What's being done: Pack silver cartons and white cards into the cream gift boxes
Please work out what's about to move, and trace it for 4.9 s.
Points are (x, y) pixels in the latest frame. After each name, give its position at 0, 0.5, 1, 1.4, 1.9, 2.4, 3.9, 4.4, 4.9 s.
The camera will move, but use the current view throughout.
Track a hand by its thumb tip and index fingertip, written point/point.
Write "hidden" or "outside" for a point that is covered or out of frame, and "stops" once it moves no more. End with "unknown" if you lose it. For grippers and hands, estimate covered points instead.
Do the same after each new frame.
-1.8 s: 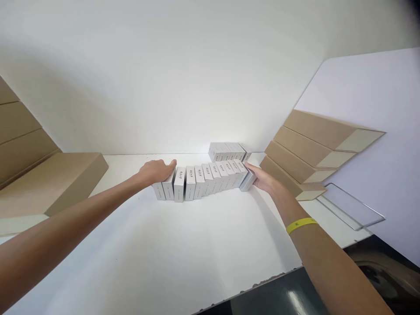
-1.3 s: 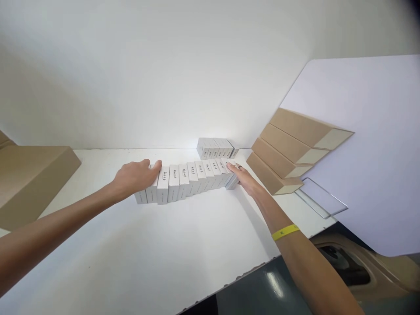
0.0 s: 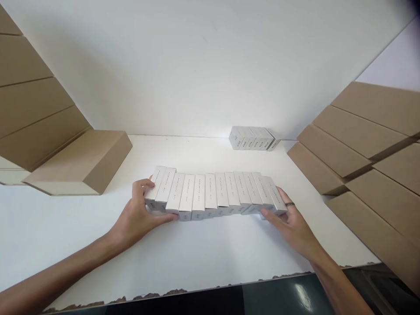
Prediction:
row of silver cartons: (213, 193) (199, 156) (204, 147) (203, 145) (207, 137) (210, 136) (217, 135) stops
closed tan gift box: (82, 161) (82, 161) (82, 161) (82, 161) (82, 161) (82, 161) (82, 161) (99, 158) (72, 150)
left hand: (174, 212)/(151, 189) (171, 167)/(150, 145) (182, 153)/(163, 133) (195, 163)/(174, 136) (193, 145)/(179, 131) (199, 148)/(177, 129) (201, 150)/(178, 128) (104, 182)/(61, 173) (67, 181)/(14, 166)
right hand: (263, 206)/(272, 184) (233, 160)/(238, 154) (233, 143)/(238, 143) (221, 158)/(230, 141) (215, 145)/(225, 130) (220, 147)/(230, 131) (214, 148)/(223, 135) (205, 161)/(209, 154) (207, 161)/(211, 156)

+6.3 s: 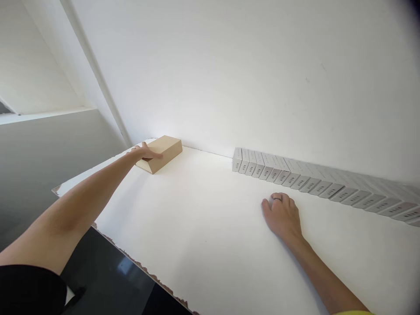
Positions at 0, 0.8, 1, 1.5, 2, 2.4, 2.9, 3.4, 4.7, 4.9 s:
bunch of four silver cartons: hidden (255, 165) (251, 163) (244, 162) (236, 163) (223, 179) (225, 183) stops
left hand: (164, 157)/(145, 146) (265, 172)/(246, 152) (256, 170)/(241, 151) (248, 168)/(233, 151) (241, 173)/(231, 157) (220, 194)/(214, 173) (225, 199)/(219, 179) (219, 198)/(221, 179) (222, 197)/(221, 178) (224, 195)/(222, 177)
right hand: (267, 199)/(270, 198) (307, 225)/(311, 222) (294, 213)/(300, 209) (261, 181)/(269, 175) (247, 173)/(255, 165) (248, 168)/(260, 161) (248, 166)/(262, 164) (251, 160)/(273, 160) (251, 162)/(277, 161) (254, 163)/(278, 163)

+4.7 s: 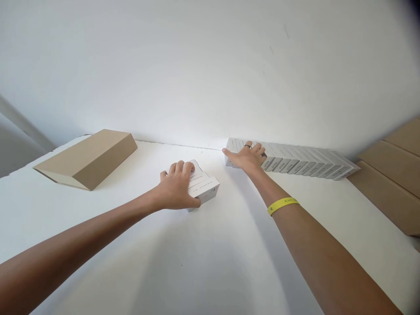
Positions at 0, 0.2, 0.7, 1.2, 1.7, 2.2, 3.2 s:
bunch of four silver cartons: (200, 184) (200, 184) (189, 182) (171, 177) (170, 178) (166, 182) (166, 182)
pair of silver cartons: hidden hidden (231, 165) (249, 176) (251, 177) (236, 171) (139, 161)
silver carton: hidden hidden hidden (245, 160) (252, 164) (242, 156) (139, 140)
silver carton: hidden hidden hidden (245, 152) (252, 154) (245, 145) (137, 125)
left hand: (198, 201)/(194, 176) (200, 198)/(194, 175) (196, 179)/(184, 169) (169, 166)/(168, 173) (165, 171)/(165, 174) (152, 164)/(146, 170) (128, 281)/(123, 266)
right hand: (224, 149)/(248, 145) (227, 151)/(249, 146) (229, 164)/(248, 154) (251, 152)/(251, 156) (259, 157)/(257, 160) (257, 147)/(247, 152) (172, 113)/(176, 131)

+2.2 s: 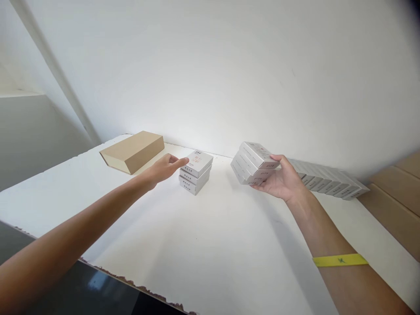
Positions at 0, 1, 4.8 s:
pair of silver cartons: (250, 171) (197, 154) (199, 153)
silver carton: (256, 160) (193, 140) (199, 141)
silver carton: (259, 152) (195, 132) (200, 132)
left hand: (189, 159)/(179, 164) (170, 232)/(164, 225) (181, 179)/(175, 167)
right hand: (268, 156)/(260, 160) (209, 125)/(209, 138) unknown

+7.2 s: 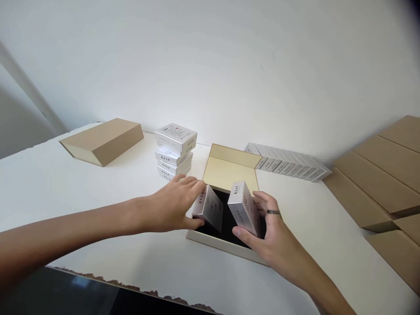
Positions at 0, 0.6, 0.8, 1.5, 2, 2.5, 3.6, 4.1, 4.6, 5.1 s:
pair of silver cartons: (176, 139) (176, 139) (176, 139) (176, 139) (176, 139) (176, 139) (176, 139) (176, 142) (242, 193) (248, 223)
silver carton: (244, 210) (231, 210) (234, 200) (249, 207) (242, 210) (214, 215) (215, 233) stops
left hand: (205, 223)/(205, 199) (209, 217)/(211, 199) (235, 232)/(230, 195) (239, 210)/(238, 197) (232, 211)/(223, 175) (191, 248)/(194, 183) (178, 166)/(183, 139) (177, 153)/(195, 139) (253, 220)/(250, 168) (222, 272)/(229, 183)
right hand: (237, 223)/(252, 193) (228, 227)/(237, 190) (229, 213)/(247, 179) (244, 221)/(271, 176) (232, 222)/(249, 193) (215, 246)/(217, 194) (221, 257)/(224, 199) (232, 288)/(219, 247) unknown

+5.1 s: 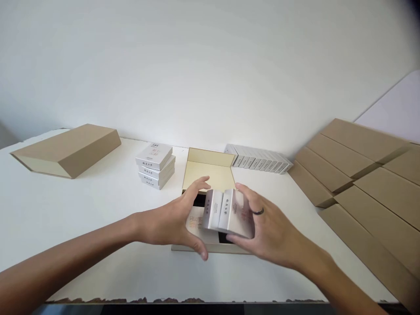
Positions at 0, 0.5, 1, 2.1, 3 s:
pair of silver cartons: (227, 213) (238, 215) (235, 221) (232, 230) (233, 229)
left hand: (206, 259)/(209, 180) (196, 269)/(207, 213) (199, 268)/(204, 215) (210, 255)/(218, 223) (205, 158)/(202, 153)
right hand: (230, 232)/(234, 184) (246, 235)/(234, 191) (244, 248)/(228, 191) (234, 255)/(234, 238) (233, 257)/(222, 235)

